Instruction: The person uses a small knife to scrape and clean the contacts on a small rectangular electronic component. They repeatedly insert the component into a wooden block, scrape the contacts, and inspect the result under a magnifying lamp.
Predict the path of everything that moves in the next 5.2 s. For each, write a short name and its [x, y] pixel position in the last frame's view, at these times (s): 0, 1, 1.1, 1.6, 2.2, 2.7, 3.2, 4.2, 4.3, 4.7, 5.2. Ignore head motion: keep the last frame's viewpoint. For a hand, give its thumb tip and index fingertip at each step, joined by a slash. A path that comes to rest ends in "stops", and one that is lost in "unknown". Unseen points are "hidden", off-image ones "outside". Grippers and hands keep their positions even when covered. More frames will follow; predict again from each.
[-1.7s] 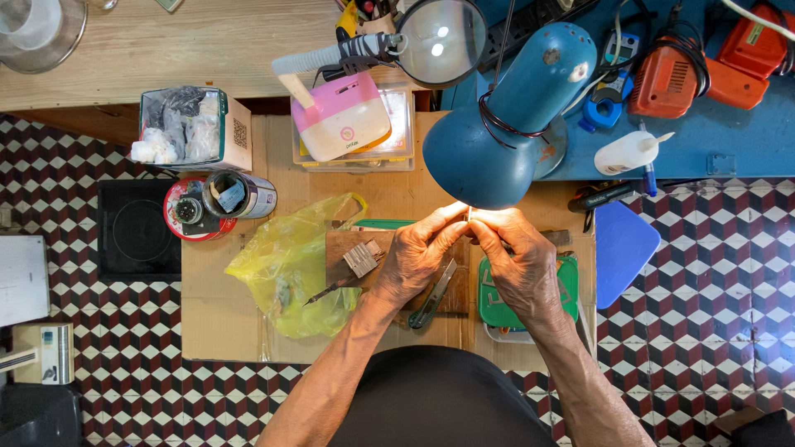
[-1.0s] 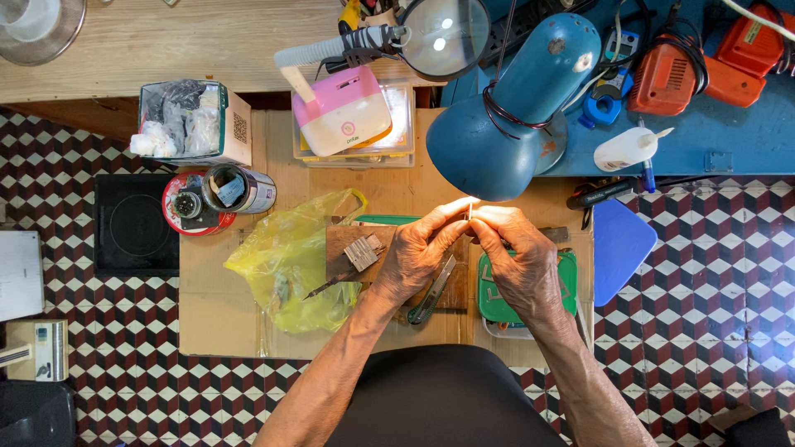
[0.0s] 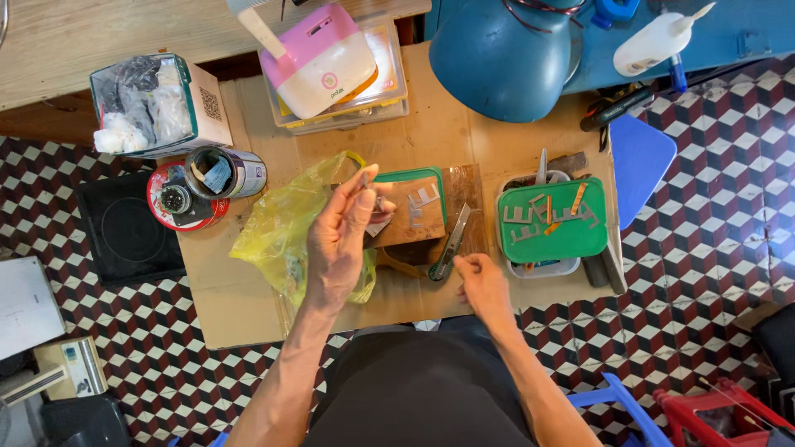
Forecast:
thin E-shaped metal plate: [371, 189] [365, 249] [372, 252] [375, 261] [371, 266] [398, 235] [481, 157] [485, 137] stops
thin E-shaped metal plate: [415, 206] [415, 206] [415, 206] [415, 206] [407, 225] [434, 210] [492, 165] [491, 138] [490, 137] hidden hidden
left hand: [366, 198]/[373, 169] [349, 249]/[363, 225] [357, 253]/[371, 229] [361, 260]/[375, 236] [359, 264]/[372, 243] [389, 235]/[400, 214] [475, 164]/[476, 143] [482, 156]/[485, 133] [482, 161]/[484, 135] [482, 158]/[481, 130] [479, 160]/[474, 126]
right hand: [458, 255]/[462, 258] [409, 221]/[429, 212] [407, 219]/[420, 212] [408, 246]/[412, 220] [412, 259]/[401, 234] [451, 228]/[454, 220] [498, 179]/[508, 170] [495, 167]/[500, 150] [494, 167]/[498, 148] [489, 168]/[495, 141] [487, 168]/[494, 144]

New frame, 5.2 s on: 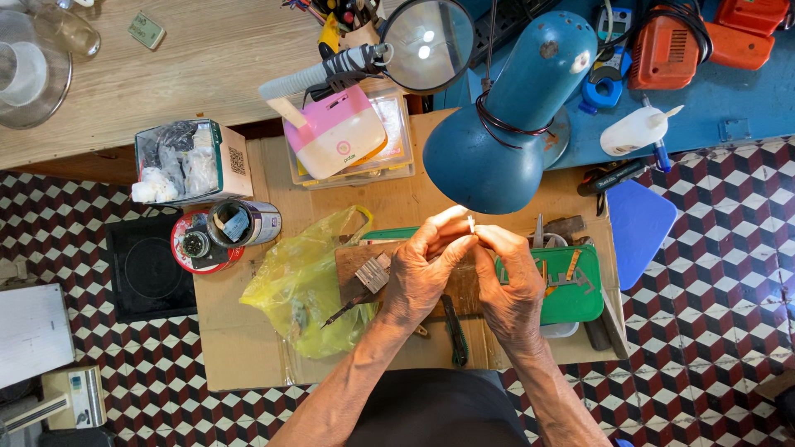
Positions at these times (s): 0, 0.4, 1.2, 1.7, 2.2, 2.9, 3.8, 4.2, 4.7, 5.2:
thin E-shaped metal plate: [471, 225] [470, 226] [472, 230] [469, 241] [407, 269] [404, 264] hidden hidden hidden hidden
left hand: [468, 242]/[464, 211] [468, 242]/[468, 219] [470, 243]/[469, 221] [457, 245]/[467, 235] [387, 288]/[353, 248] [400, 279]/[393, 265] [398, 284]/[372, 240] stops
right hand: [475, 248]/[481, 229] [476, 247]/[479, 230] [479, 249]/[478, 230] [470, 259]/[472, 245] [416, 280]/[415, 267] [414, 273]/[412, 261] [386, 260]/[379, 247] [380, 261]/[372, 248] [380, 260]/[378, 250] [392, 270]/[390, 262]

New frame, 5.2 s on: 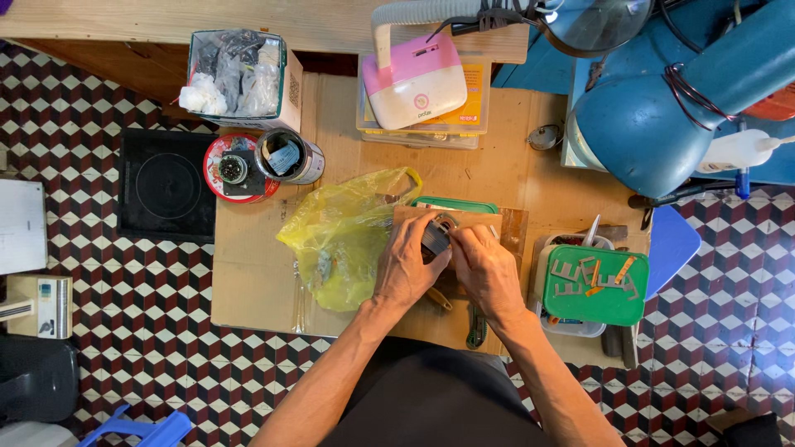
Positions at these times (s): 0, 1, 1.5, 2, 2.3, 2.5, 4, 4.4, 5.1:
thin E-shaped metal plate: [481, 235] [481, 235] [481, 235] [481, 235] [481, 235] [481, 235] [536, 262] [559, 276] [534, 272]
left hand: [448, 253]/[434, 211] [435, 218]/[435, 218] [436, 218]/[432, 218] [439, 225]/[434, 217] [453, 243]/[432, 211] [458, 241]/[440, 212] [512, 281]/[505, 254] [545, 282]/[549, 273] [517, 280]/[512, 276]
right hand: [454, 243]/[456, 234] [456, 240]/[459, 237] [456, 236]/[454, 238] [458, 237]/[453, 239] [529, 278]/[519, 272] [580, 309]/[570, 302] [542, 275]/[541, 270] [569, 284]/[568, 273] [591, 314]/[594, 312]

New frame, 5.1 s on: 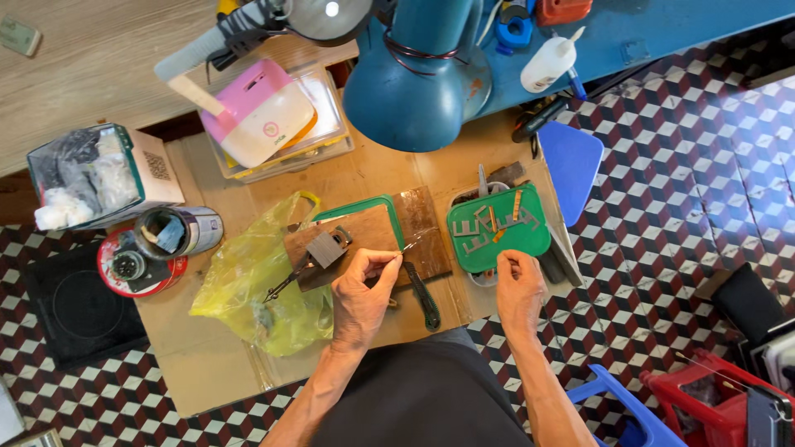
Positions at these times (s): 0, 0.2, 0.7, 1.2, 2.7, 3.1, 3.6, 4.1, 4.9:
green and black utility knife: [421, 294] [421, 294] [421, 294] [421, 294] [426, 248] [441, 240] [446, 244] [448, 255] [429, 234]
thin E-shaped metal plate: [409, 247] [420, 252] [432, 262] [462, 238] [383, 222] [408, 216] [411, 212] [391, 187] [389, 166]
left hand: [396, 261]/[393, 259] [408, 264]/[405, 263] [422, 268]/[419, 268] [457, 238]/[462, 227] [379, 240]/[372, 206] [408, 234]/[400, 209] [411, 227]/[407, 201] [369, 189]/[385, 173] [370, 166]/[393, 167]
right hand: [498, 255]/[502, 252] [478, 245]/[484, 232] [470, 237]/[473, 218] [485, 242]/[485, 227] [418, 226]/[409, 225] [423, 209]/[419, 207] [432, 214]/[429, 209] [444, 209]/[418, 188] [414, 195]/[391, 174]

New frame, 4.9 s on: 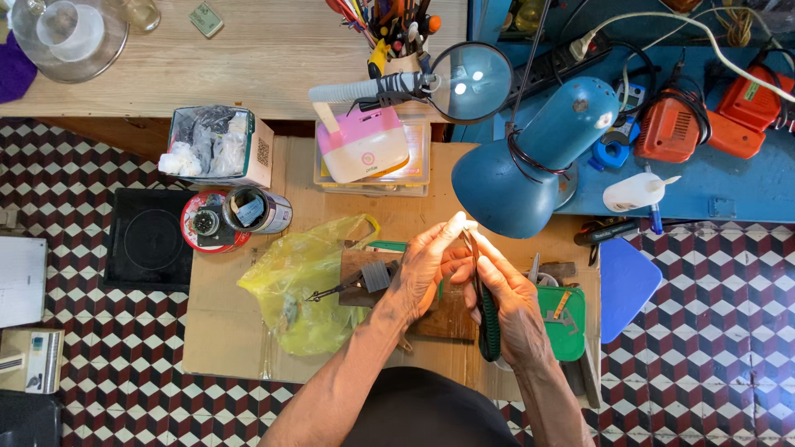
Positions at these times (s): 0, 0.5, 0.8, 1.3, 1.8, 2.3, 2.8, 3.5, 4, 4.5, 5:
green and black utility knife: [484, 298] [494, 273] [493, 297] [473, 303] [488, 335] [499, 303] [500, 303] [500, 304] [498, 301] stops
thin E-shaped metal plate: [470, 225] [464, 236] [476, 235] [476, 230] [464, 228] [475, 238] [479, 237] [478, 237] stops
left hand: [455, 220]/[472, 227] [448, 214]/[467, 220] [457, 229]/[471, 221] [463, 227]/[470, 217] [467, 239]/[465, 212] [476, 252]/[481, 223] [482, 249]/[487, 226] [479, 248]/[481, 222] [475, 246]/[479, 222] stops
right hand: [485, 260]/[470, 233] [464, 259]/[472, 236] [498, 242]/[491, 249] [484, 249]/[473, 249] [509, 283]/[479, 284] [506, 259]/[484, 232] [508, 255]/[482, 233] [507, 252]/[481, 230] [502, 247]/[476, 232] [501, 246]/[476, 238] [502, 246]/[477, 241]

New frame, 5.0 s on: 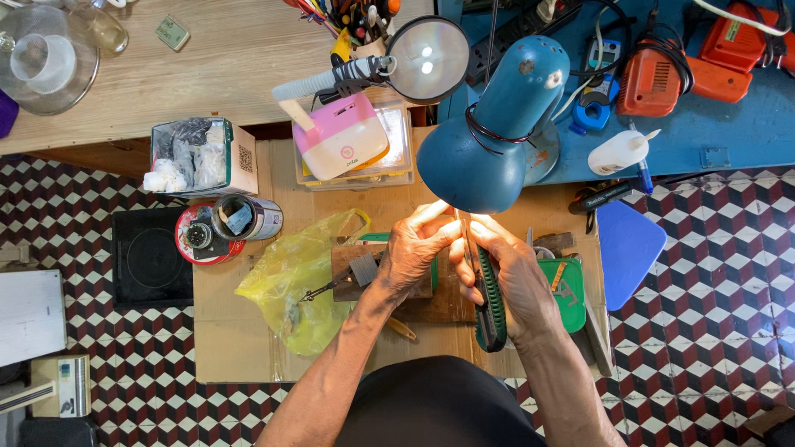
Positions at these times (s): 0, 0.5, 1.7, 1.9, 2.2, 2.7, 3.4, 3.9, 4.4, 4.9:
green and black utility knife: [482, 282] [481, 283] [476, 300] [476, 304] [480, 308] [484, 311] [486, 307] [483, 309] [476, 291] [500, 300]
thin E-shaped metal plate: [457, 216] [456, 217] [449, 219] [449, 226] [453, 228] [455, 230] [459, 236] [454, 237] [459, 233] [459, 240]
left hand: [457, 228]/[458, 201] [456, 228]/[456, 200] [458, 249]/[444, 200] [460, 254]/[448, 205] [459, 254]/[450, 204] [463, 257]/[452, 207] [467, 263]/[455, 210] [465, 261]/[446, 209] [466, 258]/[450, 209] [461, 268]/[461, 217]
right hand: [483, 226]/[458, 224] [479, 226]/[457, 226] [470, 262]/[457, 228] [472, 267]/[458, 234] [476, 266]/[461, 239] [481, 266]/[464, 243] [480, 274]/[468, 246] [470, 276]/[466, 244] [472, 270]/[469, 239] [499, 269]/[485, 241]

